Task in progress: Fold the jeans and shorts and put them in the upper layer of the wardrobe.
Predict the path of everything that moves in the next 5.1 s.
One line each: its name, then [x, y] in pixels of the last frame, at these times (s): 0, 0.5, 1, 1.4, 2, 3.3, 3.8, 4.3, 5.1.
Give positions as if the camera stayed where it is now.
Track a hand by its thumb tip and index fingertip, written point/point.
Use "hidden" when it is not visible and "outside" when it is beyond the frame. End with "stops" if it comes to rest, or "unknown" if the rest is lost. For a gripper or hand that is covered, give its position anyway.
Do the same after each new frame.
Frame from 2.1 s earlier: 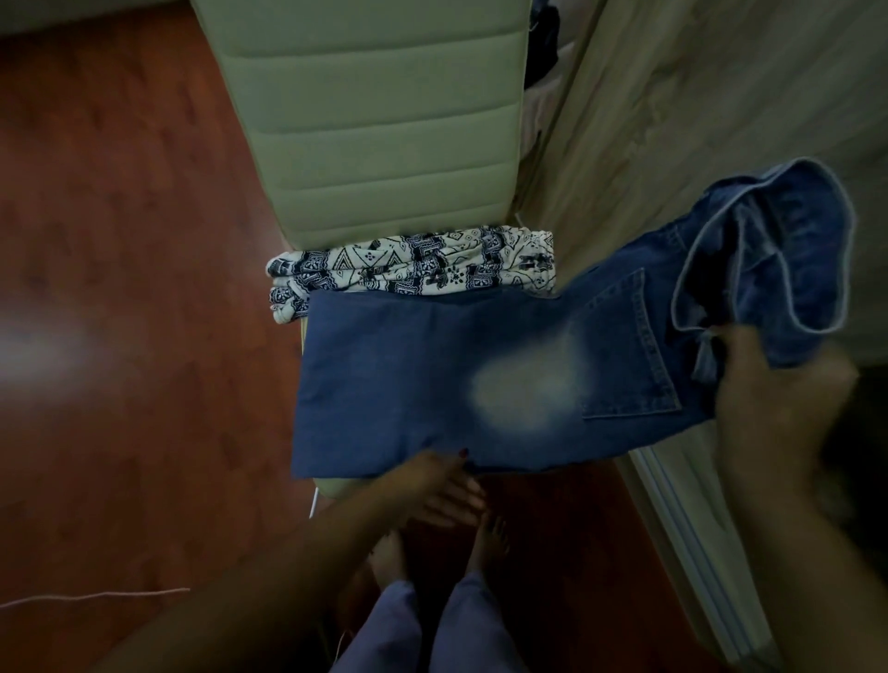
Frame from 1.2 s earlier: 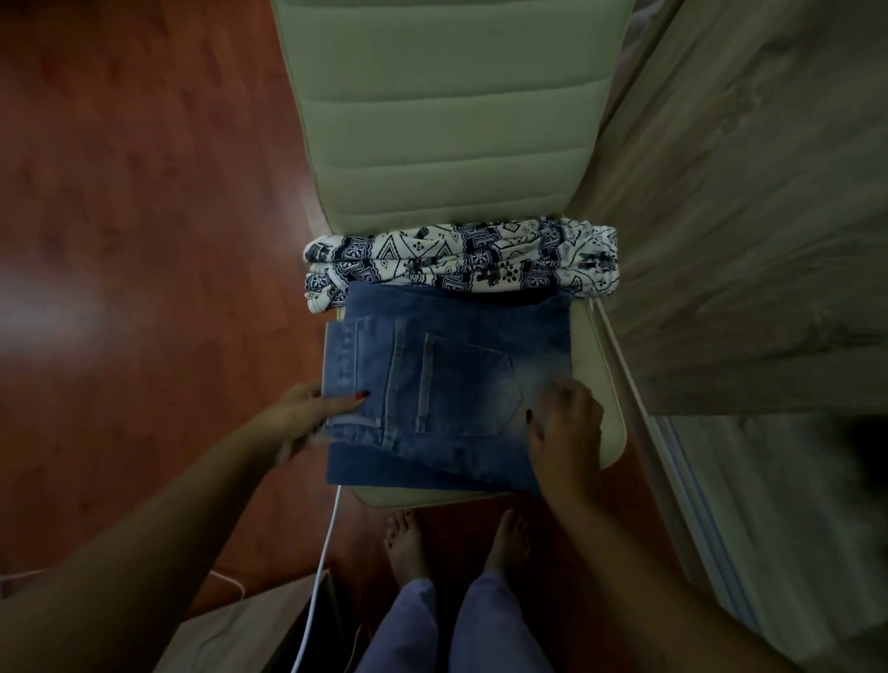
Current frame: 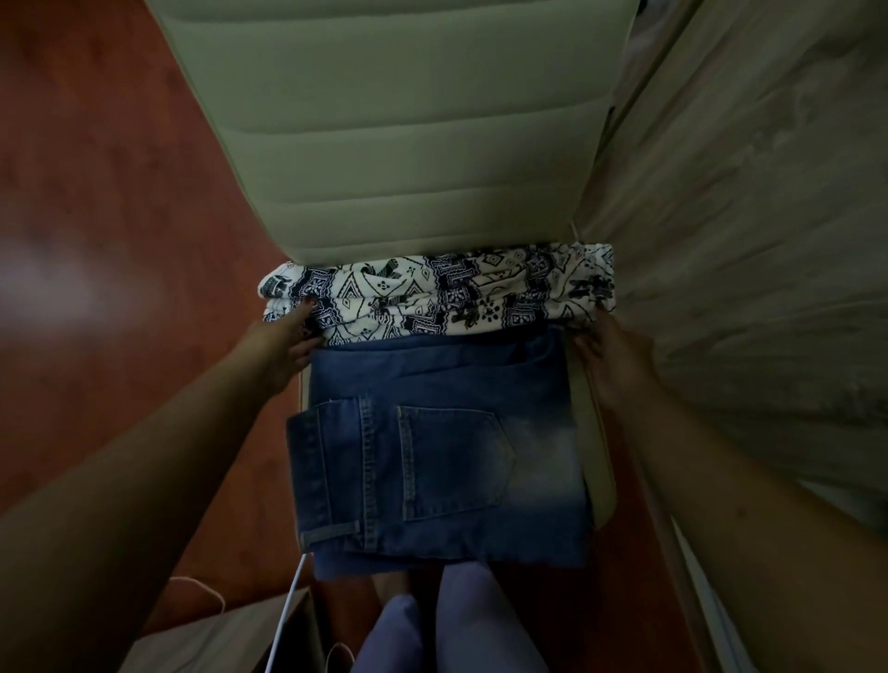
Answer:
black and white patterned shorts: [441, 293] [441, 293] [450, 289] [436, 322] [454, 346] hidden [525, 385] [508, 425] [399, 416]
left hand: [315, 302]/[313, 318] [319, 280]/[320, 283] [364, 275]/[333, 228] [403, 355]/[415, 223] [464, 333]/[438, 283] unknown
right hand: [589, 309]/[586, 316] [573, 261]/[572, 261] [498, 291]/[534, 253] [487, 372]/[510, 339] [501, 391]/[556, 336] unknown

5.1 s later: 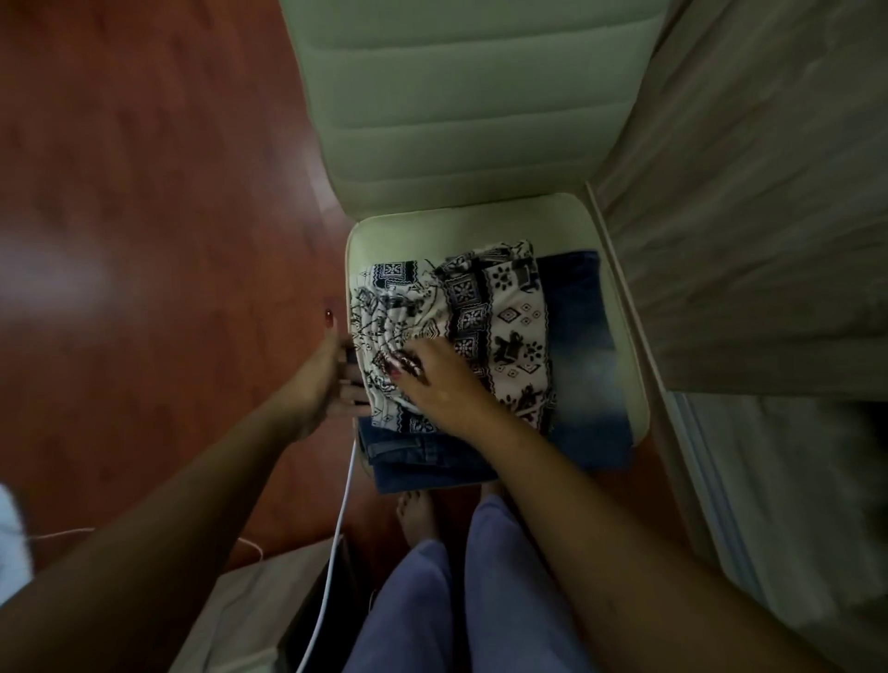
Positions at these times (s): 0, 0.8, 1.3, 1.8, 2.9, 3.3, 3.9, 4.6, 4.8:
blue jeans: [562, 402] [562, 402] [562, 402] [586, 364] hidden hidden hidden hidden hidden
black and white patterned shorts: [455, 337] [459, 347] [477, 370] [478, 372] hidden hidden hidden hidden hidden
left hand: [341, 317]/[373, 346] [418, 367]/[396, 343] [432, 402]/[414, 390] [418, 377]/[360, 373] unknown
right hand: [393, 371]/[401, 353] [545, 363]/[562, 352] [579, 388]/[585, 384] [558, 353]/[589, 351] unknown

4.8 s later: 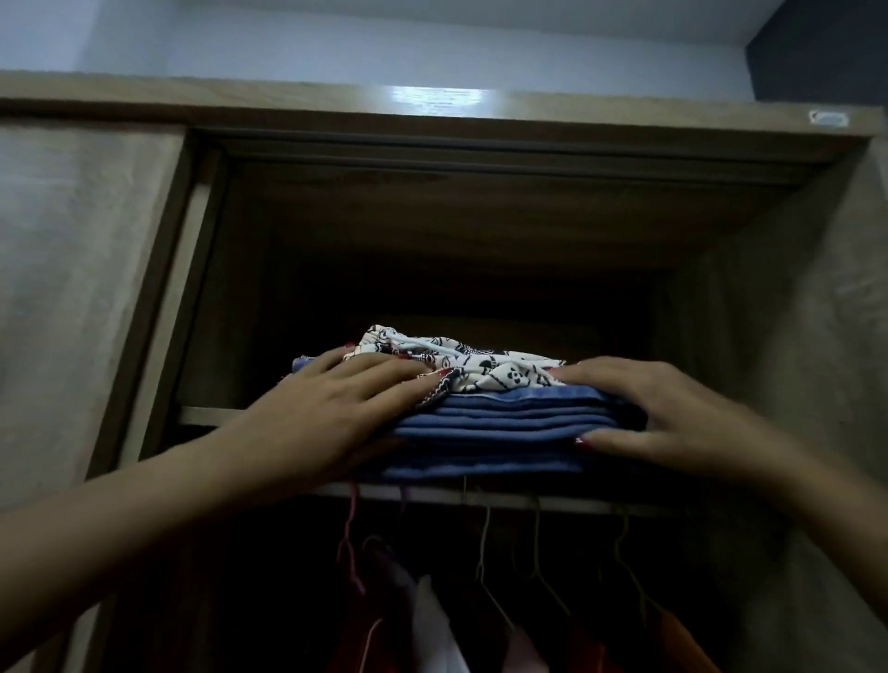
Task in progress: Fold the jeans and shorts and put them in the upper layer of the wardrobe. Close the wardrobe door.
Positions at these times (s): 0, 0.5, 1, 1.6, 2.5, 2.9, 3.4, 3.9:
blue jeans: [493, 427] [432, 402] [411, 421] hidden hidden hidden hidden hidden
black and white patterned shorts: [458, 365] [411, 371] [368, 396] hidden hidden hidden hidden hidden
wooden sliding wardrobe door: [67, 333] [67, 333] [67, 333] outside outside outside outside outside
left hand: [407, 443]/[437, 379] [361, 392]/[376, 383] [283, 457]/[308, 420] outside outside outside outside outside
right hand: [573, 450]/[538, 378] [468, 396]/[469, 374] [421, 479]/[425, 419] outside outside outside outside outside

